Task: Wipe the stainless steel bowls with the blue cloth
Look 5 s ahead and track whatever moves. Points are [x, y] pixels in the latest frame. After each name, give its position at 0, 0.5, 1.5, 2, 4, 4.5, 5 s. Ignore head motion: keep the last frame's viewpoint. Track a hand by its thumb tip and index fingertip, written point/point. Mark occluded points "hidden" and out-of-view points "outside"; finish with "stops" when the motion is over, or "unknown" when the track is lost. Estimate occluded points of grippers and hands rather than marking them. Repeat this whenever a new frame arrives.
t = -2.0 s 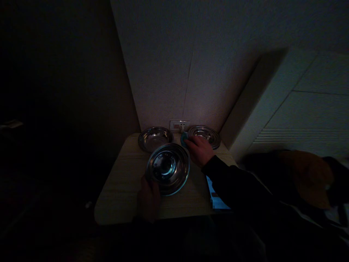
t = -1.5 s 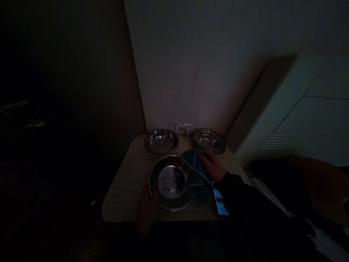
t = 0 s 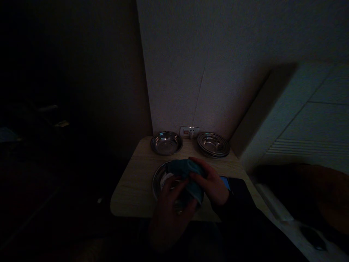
stainless steel bowl: [162, 180] [162, 180] [167, 184] [170, 181] [168, 178] [168, 182] [172, 186]
blue cloth: [187, 179] [190, 196] [177, 179] [168, 193] [156, 175] [159, 194] [167, 200]
left hand: [191, 197]/[187, 179] [178, 182]/[181, 176] [155, 181]/[157, 177] [154, 185]/[156, 179] [151, 182]/[156, 177] [152, 181]/[155, 178] [154, 182]/[158, 178]
right hand: [190, 174]/[189, 159] [191, 175]/[186, 163] [179, 175]/[175, 170] [167, 194]/[163, 194] [158, 179]/[150, 174] [164, 202]/[152, 205] [174, 203]/[163, 206]

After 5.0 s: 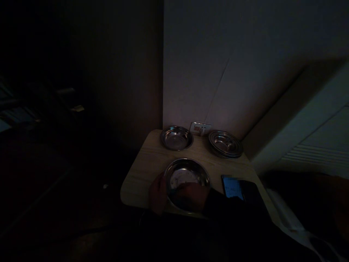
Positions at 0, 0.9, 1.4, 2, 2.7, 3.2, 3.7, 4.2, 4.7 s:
blue cloth: [177, 196] [179, 193] [173, 168] [173, 171] [165, 161] [197, 160] [186, 191] [225, 194] [235, 205]
left hand: [164, 176]/[167, 172] [160, 176]/[162, 172] [167, 175]/[167, 169] [165, 175]/[166, 170] [161, 176]/[164, 173] [161, 176]/[164, 173] [163, 179]/[165, 176] [184, 207]/[185, 192] [181, 200]/[185, 195]
right hand: [184, 199]/[172, 201] [182, 198]/[178, 195] [177, 172]/[172, 168] [175, 175]/[171, 171] [164, 169]/[159, 165] [197, 165]/[192, 161] [187, 190]/[178, 179] [233, 183]/[228, 171] [247, 196]/[238, 184]

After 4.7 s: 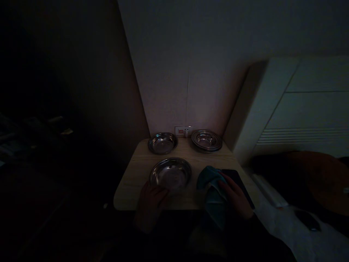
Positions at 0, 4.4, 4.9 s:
blue cloth: [213, 191] [172, 177] [172, 183]
left hand: [166, 195]/[170, 191] [159, 177]/[169, 176] [154, 180]/[162, 181]
right hand: [219, 180]/[216, 172] [175, 179]/[169, 171] [176, 191]/[169, 181]

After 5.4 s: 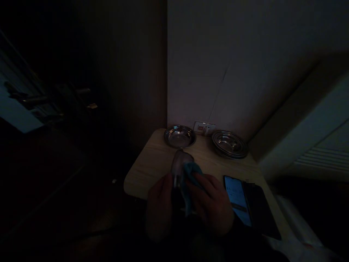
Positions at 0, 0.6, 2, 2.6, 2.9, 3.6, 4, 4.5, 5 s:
stainless steel bowl: [182, 176] [183, 177] [193, 159] [194, 155] [194, 155] [194, 160] [194, 157] [196, 167] [198, 164]
blue cloth: [189, 182] [200, 170] [194, 167] [195, 160] [195, 158] [208, 160] [197, 163] [199, 152] [200, 150]
left hand: [171, 174]/[180, 179] [171, 173]/[179, 179] [187, 154]/[189, 163] [188, 154]/[190, 163] [187, 153]/[188, 162] [186, 154]/[188, 163] [187, 155]/[189, 163] [191, 155]/[192, 162] [191, 156]/[193, 163]
right hand: [193, 188]/[185, 177] [203, 163]/[197, 158] [197, 166]/[190, 161] [198, 162]/[192, 157] [194, 164]/[190, 158] [210, 167]/[204, 158] [202, 162]/[195, 157] [200, 157]/[194, 152] [199, 159]/[193, 153]

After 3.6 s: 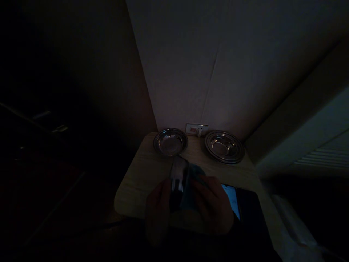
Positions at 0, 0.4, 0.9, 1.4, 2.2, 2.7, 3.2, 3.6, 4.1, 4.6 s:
stainless steel bowl: [179, 182] [179, 179] [181, 192] [183, 188] [181, 183] [177, 179] [180, 178] [177, 186] [177, 189] [180, 184]
blue cloth: [193, 183] [179, 189] [182, 175] [184, 172] [202, 168] [184, 186] [181, 188] [181, 174] [178, 180] [180, 189]
left hand: [168, 179]/[174, 184] [169, 181]/[175, 183] [173, 181]/[178, 183] [173, 183]/[179, 185] [168, 182]/[174, 184] [169, 186]/[171, 183] [169, 189]/[173, 189] [168, 190]/[175, 192] stops
right hand: [195, 193]/[188, 183] [185, 188]/[178, 181] [183, 182]/[177, 175] [182, 184]/[176, 176] [201, 165]/[197, 161] [186, 196]/[180, 185] [184, 187]/[177, 179] [181, 180]/[175, 174] [178, 182]/[172, 176] [181, 183]/[174, 175]

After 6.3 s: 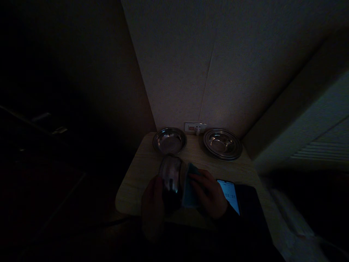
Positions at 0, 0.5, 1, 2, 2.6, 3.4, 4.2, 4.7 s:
stainless steel bowl: [172, 183] [172, 183] [171, 181] [172, 177] [172, 178] [175, 178] [180, 182] [177, 183]
blue cloth: [191, 186] [184, 194] [184, 190] [180, 187] [181, 180] [185, 185] [186, 182] [187, 168]
left hand: [159, 176]/[164, 177] [160, 178]/[164, 178] [160, 178]/[164, 178] [162, 174]/[168, 178] [164, 174]/[170, 179] [166, 175]/[172, 177] [169, 176]/[176, 186] [167, 176]/[175, 186]
right hand: [193, 183]/[188, 175] [188, 192]/[182, 182] [186, 189]/[181, 179] [181, 186]/[174, 179] [184, 180]/[177, 172] [189, 191]/[179, 182] [189, 187]/[178, 179] [185, 189]/[179, 179]

